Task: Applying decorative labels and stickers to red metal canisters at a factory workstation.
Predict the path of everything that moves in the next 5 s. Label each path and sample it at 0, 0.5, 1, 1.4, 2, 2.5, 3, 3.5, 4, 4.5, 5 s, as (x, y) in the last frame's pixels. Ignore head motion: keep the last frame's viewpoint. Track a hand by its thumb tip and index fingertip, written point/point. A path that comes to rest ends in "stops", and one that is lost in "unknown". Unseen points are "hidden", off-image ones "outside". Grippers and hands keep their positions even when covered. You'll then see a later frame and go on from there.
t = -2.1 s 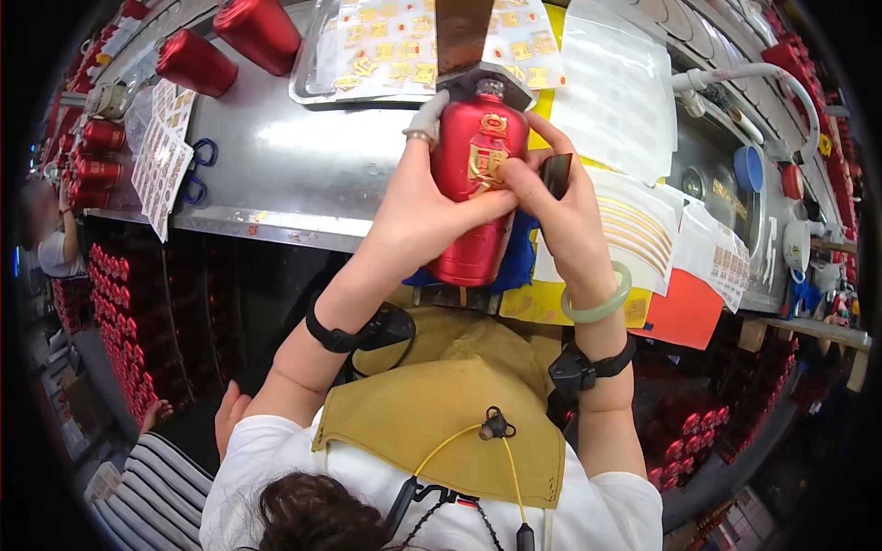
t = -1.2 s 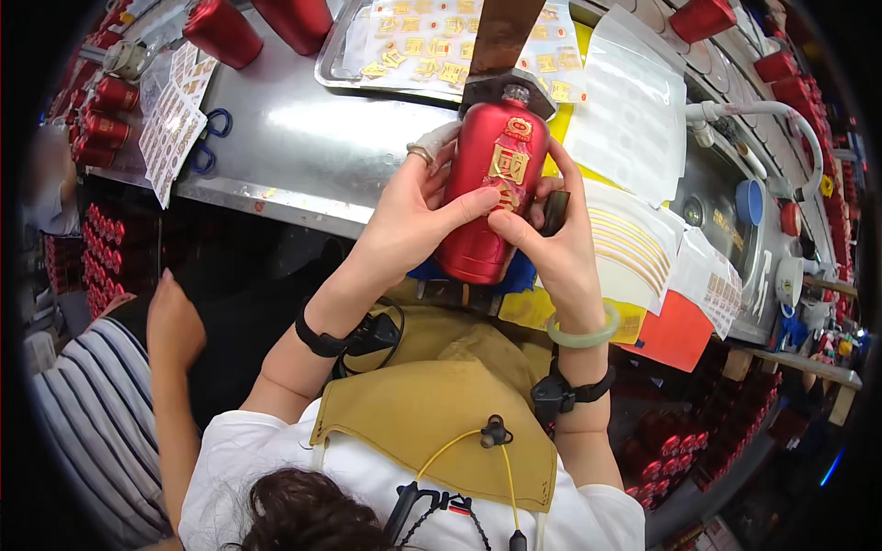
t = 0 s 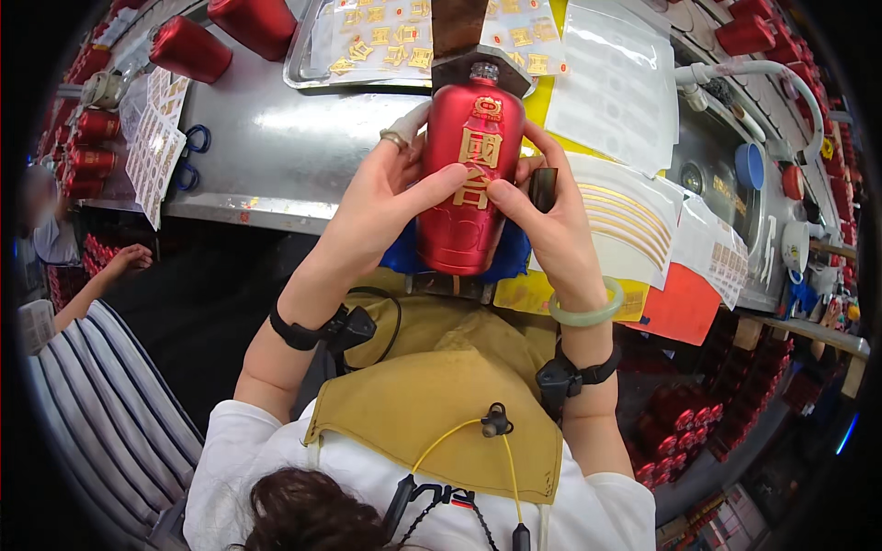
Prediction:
dark green scraper card: (543, 189) (546, 189) (547, 185) (549, 185) (561, 117) (535, 62) (444, 268) (554, 153) (578, 146) (481, 67) (658, 101)
left hand: (464, 159)/(450, 105) (461, 158)/(448, 105) (462, 174)/(444, 109) (477, 167)/(449, 107) (489, 166)/(451, 101) (474, 173)/(435, 109) (408, 138)/(429, 117) (486, 272)/(479, 179) (487, 204)/(487, 95) (385, 85)/(369, 45) (436, 206)/(449, 106)
right hand: (489, 185)/(517, 127) (486, 193)/(519, 127) (489, 186)/(518, 125) (492, 181)/(519, 124) (572, 114)/(578, 77) (560, 77)/(535, 42) (477, 298)/(453, 296) (544, 161)/(570, 138) (590, 144)/(599, 110) (507, 78)/(490, 57) (663, 88)/(681, 75)

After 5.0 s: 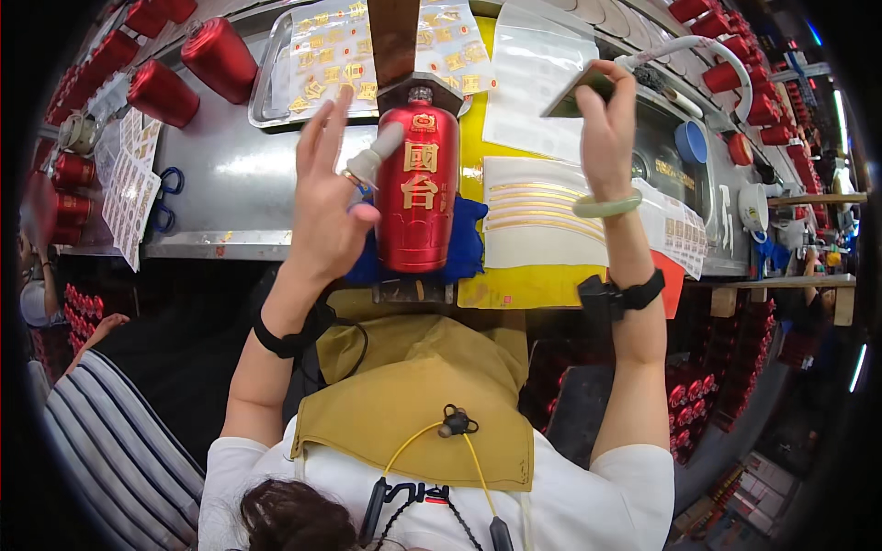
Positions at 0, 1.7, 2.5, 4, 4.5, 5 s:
dark green scraper card: (576, 94) hidden hidden hidden hidden (558, 199)
translucent white cover sheet: (540, 80) (578, 68) (744, 253) hidden hidden hidden
gold dragon label with green seal: hidden (547, 144) (547, 144) (547, 144) (565, 105) (433, 206)
left hand: (387, 207)/(391, 128) (296, 182)/(319, 117) (290, 169)/(315, 116) (313, 183)/(332, 118) (416, 66)/(467, 36) (378, 222)/(393, 176)
right hand: (579, 80)/(594, 66) (600, 37)/(616, 34) (752, 287)/(767, 280) (582, 109)/(597, 120) (567, 63)/(585, 94) (491, 215)/(515, 215)

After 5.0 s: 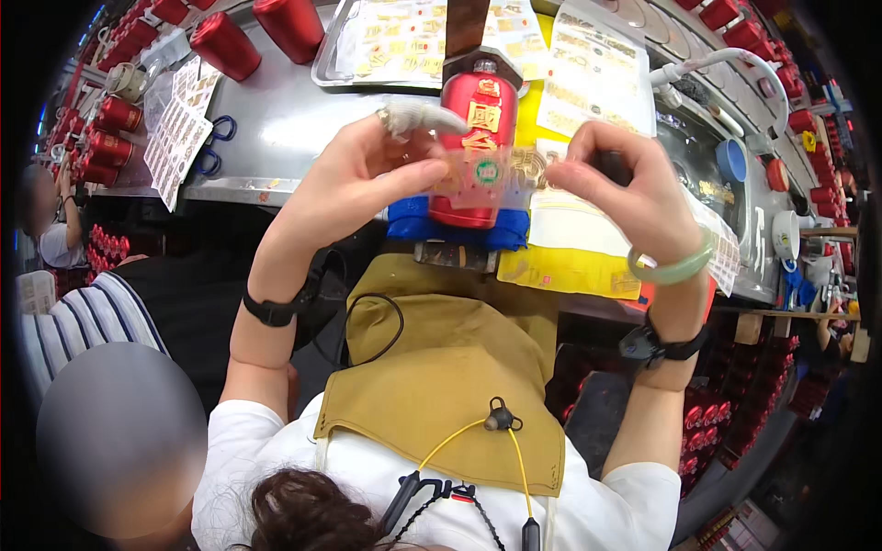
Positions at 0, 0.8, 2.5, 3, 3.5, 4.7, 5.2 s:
dark green scraper card: (611, 167) (546, 206) (543, 205) (545, 206) (544, 205) hidden (543, 196)
gold dragon label with green seal: (487, 174) (476, 195) (475, 194) (476, 196) (475, 196) (487, 197) (464, 193)
left hand: (437, 167)/(456, 129) (432, 177)/(425, 150) (434, 177)/(427, 145) (434, 178)/(425, 147) (436, 180)/(427, 146) (466, 256)/(440, 173) (455, 219)/(439, 158)
right hand: (547, 172)/(568, 181) (507, 193)/(507, 200) (506, 193)/(502, 199) (506, 193)/(502, 199) (506, 193)/(502, 200) (461, 227)/(519, 152) (495, 188)/(513, 158)

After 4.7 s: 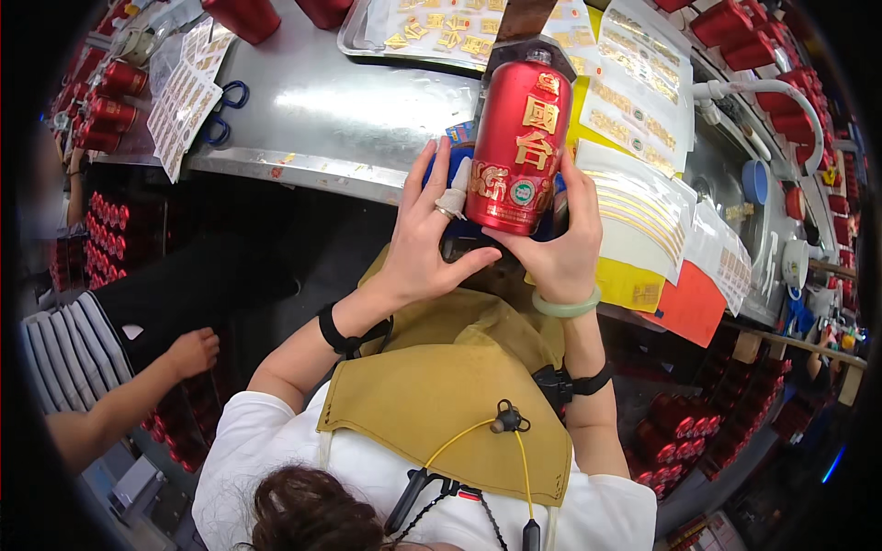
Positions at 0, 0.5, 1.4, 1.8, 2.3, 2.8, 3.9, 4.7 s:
dark green scraper card: hidden (583, 203) (560, 205) (549, 205) (572, 213) (571, 216) (579, 145) (520, 143)
gold dragon label with green seal: (518, 191) (502, 186) (500, 187) (501, 186) (505, 185) (512, 190) (512, 186) (521, 190)
left hand: (497, 256)/(479, 166) (489, 216)/(484, 153) (506, 235)/(540, 187) (494, 209)/(483, 131) (504, 232)/(509, 163) (503, 242)/(531, 215) (511, 226)/(481, 117) (521, 218)/(465, 107)
right hand: (494, 225)/(564, 154) (535, 190)/(555, 158) (554, 189)/(561, 158) (567, 192)/(568, 169) (588, 200)/(590, 185) (593, 205)/(593, 188) (571, 172)/(571, 158) (541, 162)/(539, 138)

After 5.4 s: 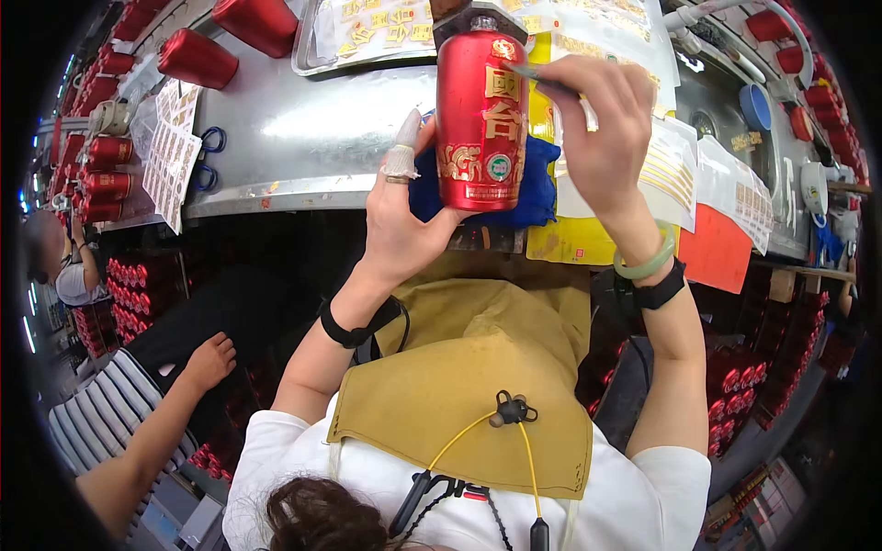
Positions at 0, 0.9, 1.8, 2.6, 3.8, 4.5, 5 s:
dark green scraper card: (535, 76) (608, 145) (541, 95) (488, 151) (708, 206) (702, 219) (642, 183)
gold dragon label with green seal: (492, 167) (488, 167) (474, 163) (456, 162) (492, 166) stops
left hand: (465, 197)/(417, 115) (488, 198)/(496, 148) (478, 196)/(436, 118) (462, 197)/(427, 117) unknown
right hand: (545, 98)/(533, 79) (626, 129)/(633, 108) (559, 102)/(544, 83) (505, 163)/(496, 139) (688, 161)/(706, 157) (678, 177)/(681, 181) (643, 172)/(656, 148)

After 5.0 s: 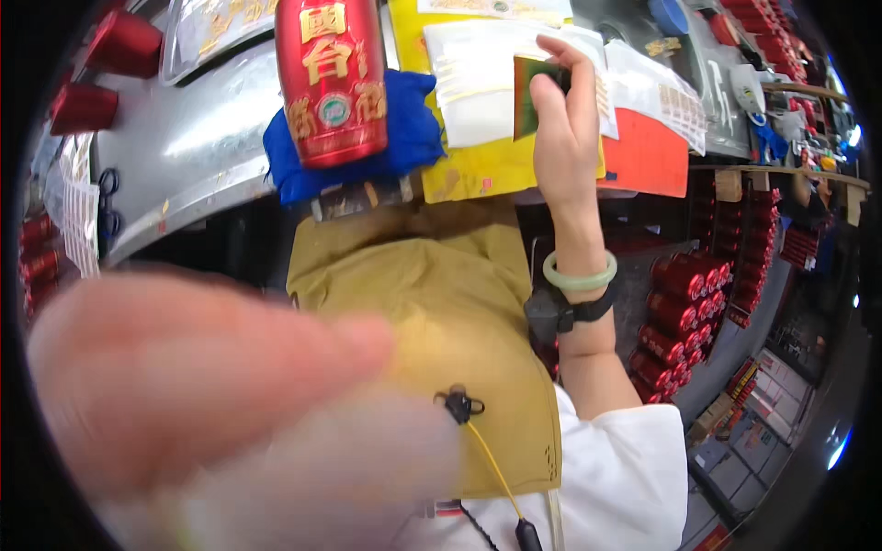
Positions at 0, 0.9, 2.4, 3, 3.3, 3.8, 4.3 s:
dark green scraper card: (535, 94) (504, 23) (448, 158) (445, 157) (446, 158) (476, 150) (474, 149)
thin gold strip sticker: hidden (507, 46) (387, 161) (387, 158) (386, 159) (394, 158) (386, 160)
left hand: (334, 507)/(328, 389) (349, 158)/(281, 86) (334, 162)/(289, 101) (346, 173)/(339, 152) (330, 169)/(320, 158) (341, 160)/(334, 149) (341, 161)/(326, 150)
right hand: (532, 81)/(543, 53) (481, 42)/(483, 26) (388, 156)/(410, 156) (384, 154)/(406, 153) (385, 154)/(405, 153) (414, 150)/(436, 148) (412, 149)/(435, 148)

